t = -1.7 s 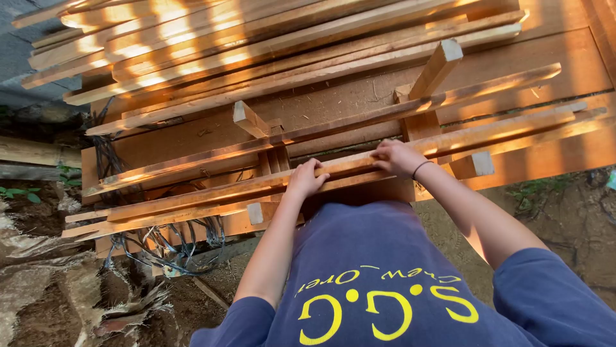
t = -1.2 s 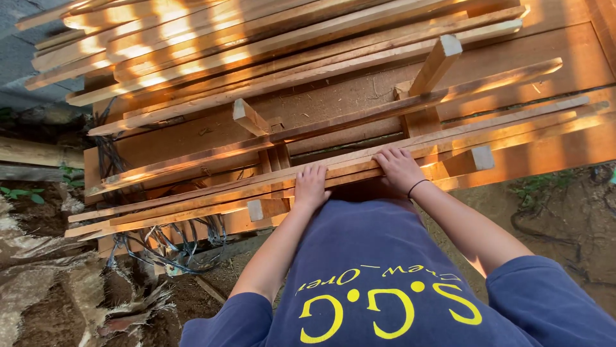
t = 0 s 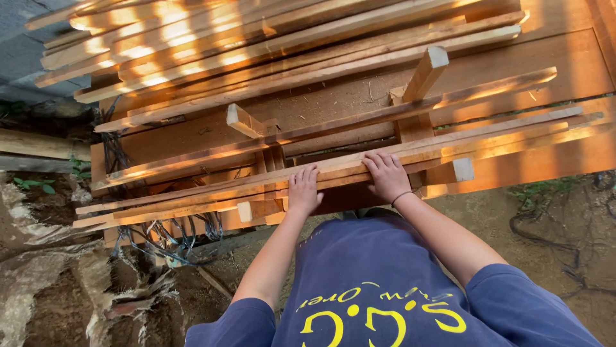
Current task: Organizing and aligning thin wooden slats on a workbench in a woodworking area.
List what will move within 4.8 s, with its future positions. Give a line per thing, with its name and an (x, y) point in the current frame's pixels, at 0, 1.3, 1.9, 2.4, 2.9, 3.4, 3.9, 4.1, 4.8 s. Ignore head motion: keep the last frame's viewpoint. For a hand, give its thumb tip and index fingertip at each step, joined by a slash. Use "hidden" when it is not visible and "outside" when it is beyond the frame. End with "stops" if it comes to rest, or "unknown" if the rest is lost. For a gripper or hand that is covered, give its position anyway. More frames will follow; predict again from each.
dark reddish wooden slat: (332, 126) (332, 126) (332, 126) (337, 142) (336, 152) (338, 158) (338, 161) (336, 161) (341, 159)
left hand: (320, 196)/(317, 171) (325, 191)/(315, 169) (319, 155)/(306, 139) (302, 158)/(301, 151) (314, 160)/(303, 155) (314, 172)/(310, 166) (314, 172)/(309, 168) (317, 170)/(308, 164) (317, 170)/(316, 164)
right hand: (371, 185)/(365, 159) (366, 183)/(366, 155) (355, 147)/(363, 123) (360, 142)/(364, 132) (356, 151)/(358, 142) (359, 160)/(360, 155) stops

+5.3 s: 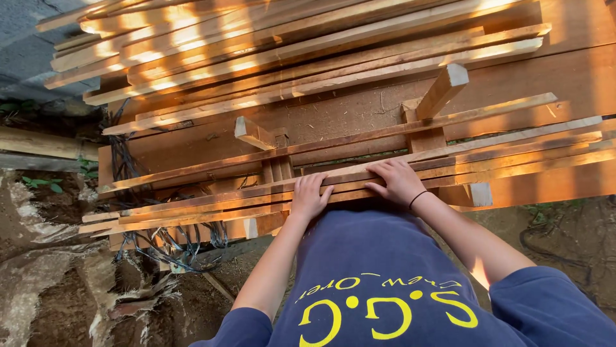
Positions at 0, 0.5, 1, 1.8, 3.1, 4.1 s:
thin brown wooden slat: (327, 144) (327, 144) (327, 144) (327, 144) (318, 165) (323, 167)
left hand: (332, 188)/(326, 175) (332, 184)/(321, 179) (322, 208)/(321, 177) (324, 207)/(321, 175) stops
right hand: (368, 185)/(370, 169) (362, 182)/(376, 165) (384, 201)/(375, 168) (359, 187)/(368, 160) (335, 161)/(340, 162) (354, 165)/(351, 157)

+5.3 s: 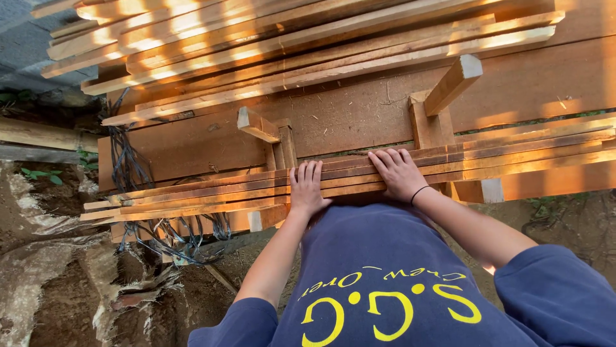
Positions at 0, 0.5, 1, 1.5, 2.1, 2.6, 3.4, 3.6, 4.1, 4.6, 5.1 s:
long orange wooden slat: (354, 189) (354, 189) (348, 186) (348, 181) (345, 159) (349, 157) (359, 176) (356, 192) (362, 195) stops
long tan wooden slat: (342, 181) (342, 181) (332, 177) (331, 173) (330, 151) (334, 150) (344, 154) stops
dark reddish wooden slat: (348, 173) (348, 173) (340, 168) (339, 163) (337, 140) (341, 141) (352, 145) stops
thin brown wooden slat: (337, 164) (337, 164) (330, 160) (330, 154) (329, 132) (333, 134) (345, 139) stops
left hand: (327, 201)/(320, 161) (306, 198)/(318, 212) (299, 194)/(311, 181) (306, 170)/(323, 159) (303, 168)/(319, 160) (316, 163)/(318, 172) (316, 189)/(313, 178) (320, 201)/(320, 192) (332, 200)/(322, 198) (327, 202)/(323, 189) (327, 205)/(327, 196)
right hand: (386, 189)/(371, 151) (382, 191)/(371, 151) (382, 186)/(369, 146) (381, 178)/(367, 139) (386, 153)/(371, 116) (379, 162)/(370, 118) (390, 175)/(386, 168) (396, 195)/(393, 183) (389, 194)/(394, 186) (389, 196)/(394, 184) (390, 202)/(394, 185)

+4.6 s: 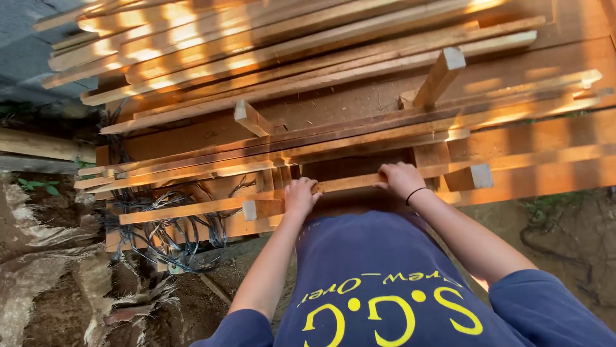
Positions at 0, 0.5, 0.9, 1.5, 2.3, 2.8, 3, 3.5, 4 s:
short pale wooden slat: (342, 152) (342, 152) (342, 152) (342, 152) (342, 152) (344, 156) (343, 159) (345, 171) (348, 175)
left hand: (319, 195)/(316, 183) (319, 197)/(319, 188) (331, 189)/(325, 187) (331, 192)/(324, 183) (315, 177)/(307, 162) (316, 178)/(307, 160) (315, 178)/(306, 166) (314, 179)/(301, 175) (315, 182)/(307, 178)
right hand: (379, 186)/(383, 174) (380, 191)/(383, 173) (375, 181)/(378, 179) (369, 183)/(374, 170) (369, 161)/(377, 147) (369, 153)/(384, 145) (370, 158)/(381, 151) (374, 169)/(384, 167) (376, 171)/(384, 166)

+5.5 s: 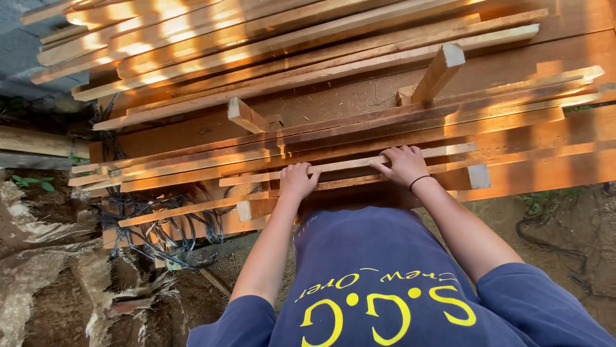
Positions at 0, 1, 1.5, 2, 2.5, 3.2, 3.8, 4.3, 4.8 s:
medium orange-brown wooden slat: (341, 150) (341, 150) (341, 150) (341, 150) (341, 150) (346, 162) (340, 165) (342, 157) (341, 168)
left hand: (317, 173)/(310, 168) (313, 172)/(312, 170) (314, 167)/(311, 167) (314, 173)/(309, 174) (320, 176)/(308, 161) (308, 168)/(298, 159) (307, 173)/(306, 166) (317, 164)/(308, 158) (315, 167)/(308, 171)
right hand: (374, 164)/(382, 157) (382, 164)/(385, 157) (382, 162)/(387, 154) (377, 173)/(385, 159) (373, 170)/(382, 148) (375, 155)/(383, 139) (374, 158)/(379, 153) (377, 157)/(382, 145) (370, 168)/(381, 159)

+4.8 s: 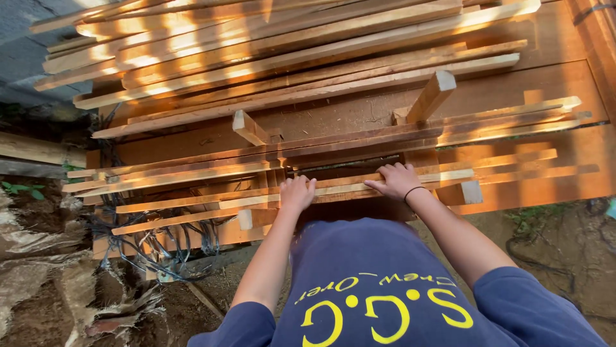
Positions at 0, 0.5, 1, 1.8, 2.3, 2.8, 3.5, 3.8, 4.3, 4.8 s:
long pale pointed slat: (327, 160) (327, 160) (327, 160) (332, 161) (332, 163) (334, 169) (334, 166) (334, 173) stops
left hand: (313, 180)/(307, 183) (312, 173)/(307, 166) (315, 171)/(307, 160) (320, 166)/(310, 162) (311, 170)/(306, 164) (314, 169)/(306, 170) (312, 174)/(305, 168) (312, 177)/(307, 177) (310, 163)/(303, 148) (308, 171)/(306, 163)
right hand: (367, 182)/(378, 174) (370, 166)/(376, 157) (362, 164)/(372, 148) (373, 156)/(381, 149) (370, 159)/(374, 151) (366, 164)/(372, 162) (368, 165)/(373, 158) (362, 186)/(375, 165) (374, 154)/(379, 134) (381, 161)/(381, 149)

